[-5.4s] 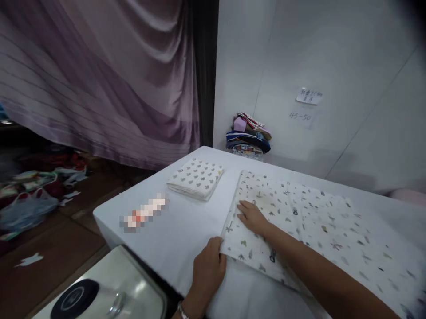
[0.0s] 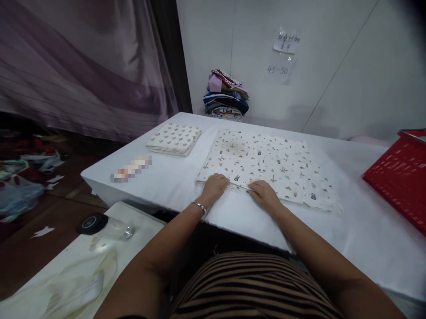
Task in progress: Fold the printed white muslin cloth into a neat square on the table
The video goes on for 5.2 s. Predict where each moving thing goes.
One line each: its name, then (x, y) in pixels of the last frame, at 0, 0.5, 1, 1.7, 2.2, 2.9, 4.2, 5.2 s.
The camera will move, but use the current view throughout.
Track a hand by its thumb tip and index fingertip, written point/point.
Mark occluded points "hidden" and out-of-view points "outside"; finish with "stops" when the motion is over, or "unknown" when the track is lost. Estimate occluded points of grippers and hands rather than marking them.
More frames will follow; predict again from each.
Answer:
left hand: (229, 182)/(230, 183) (229, 183)/(232, 184) (239, 187)/(238, 190) (237, 188)/(237, 189) (234, 185)/(235, 186) (237, 187)/(237, 189) (238, 190)/(236, 192) (236, 191)/(235, 193)

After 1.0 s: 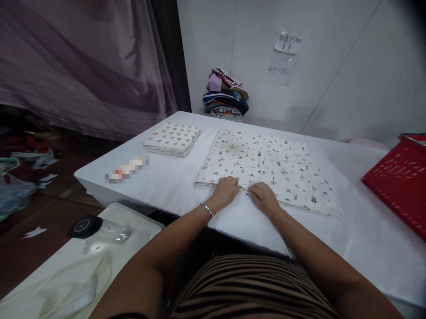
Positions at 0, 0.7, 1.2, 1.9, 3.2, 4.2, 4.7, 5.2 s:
left hand: (238, 189)/(238, 192) (237, 190)/(236, 191) (233, 187)/(234, 188) (237, 189)/(237, 191) (238, 192)/(236, 195) (236, 193)/(235, 195) (230, 192)/(231, 193) (216, 192)/(218, 193)
right hand: (251, 191)/(246, 190) (248, 193)/(245, 191) (249, 191)/(245, 190) (248, 191)/(245, 190) (247, 188)/(245, 188) (242, 195)/(242, 193) stops

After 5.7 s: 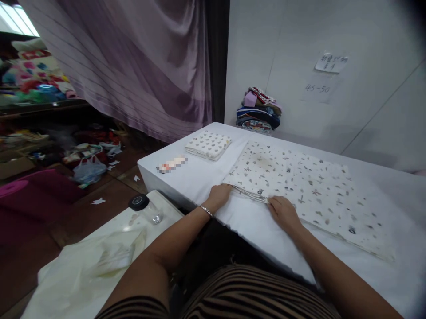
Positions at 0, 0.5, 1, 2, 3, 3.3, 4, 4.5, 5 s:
left hand: (228, 190)/(230, 191) (225, 190)/(225, 190) (223, 186)/(224, 186) (223, 184)/(220, 186) (219, 183)/(221, 181) (219, 184)/(222, 182) (235, 189)/(236, 190) (234, 189)/(236, 191) (236, 190)/(236, 193)

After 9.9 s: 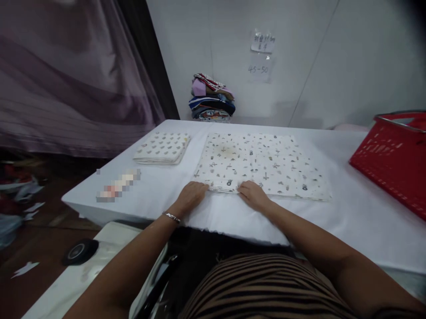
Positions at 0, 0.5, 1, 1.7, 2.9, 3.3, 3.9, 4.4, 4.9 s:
printed white muslin cloth: (255, 162) (256, 163) (250, 161) (245, 159) (243, 160) (243, 160) stops
left hand: (201, 190)/(207, 188) (206, 192)/(211, 189) (215, 192)/(219, 191) (223, 190)/(230, 189) (223, 191)/(230, 189) (223, 192)/(230, 189) (225, 191)/(231, 189) (225, 190)/(231, 189) (229, 192)/(234, 191)
right hand: (239, 193)/(237, 193) (238, 193)/(236, 194) (237, 193)/(237, 195) (273, 195)/(269, 191) (329, 194)/(330, 197) (328, 196)/(328, 197) (322, 193)/(329, 197) (324, 196)/(330, 197) (335, 198)/(334, 196)

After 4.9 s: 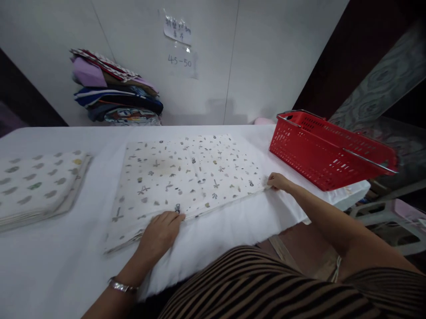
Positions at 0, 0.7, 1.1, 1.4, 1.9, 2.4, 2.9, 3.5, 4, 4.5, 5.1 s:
printed white muslin cloth: (190, 173) (194, 174) (196, 174) (199, 175) stops
left hand: (176, 223)/(184, 218) (197, 214)/(203, 207) (209, 207)/(213, 202) (209, 206)/(213, 198) (208, 205)/(212, 199) (215, 208)/(213, 207) (218, 211)/(218, 211) (215, 210)/(218, 211) (217, 212)/(220, 213) (214, 209)/(218, 210) (217, 212)/(219, 210)
right hand: (269, 185)/(268, 183) (239, 202)/(234, 200) (235, 198)/(230, 199) (235, 197)/(232, 198) (231, 202)/(227, 200) (232, 204)/(228, 206) (231, 204)/(228, 205) (231, 203)/(226, 204) (231, 204)/(226, 205) (230, 205)/(226, 205) (229, 207)/(226, 208)

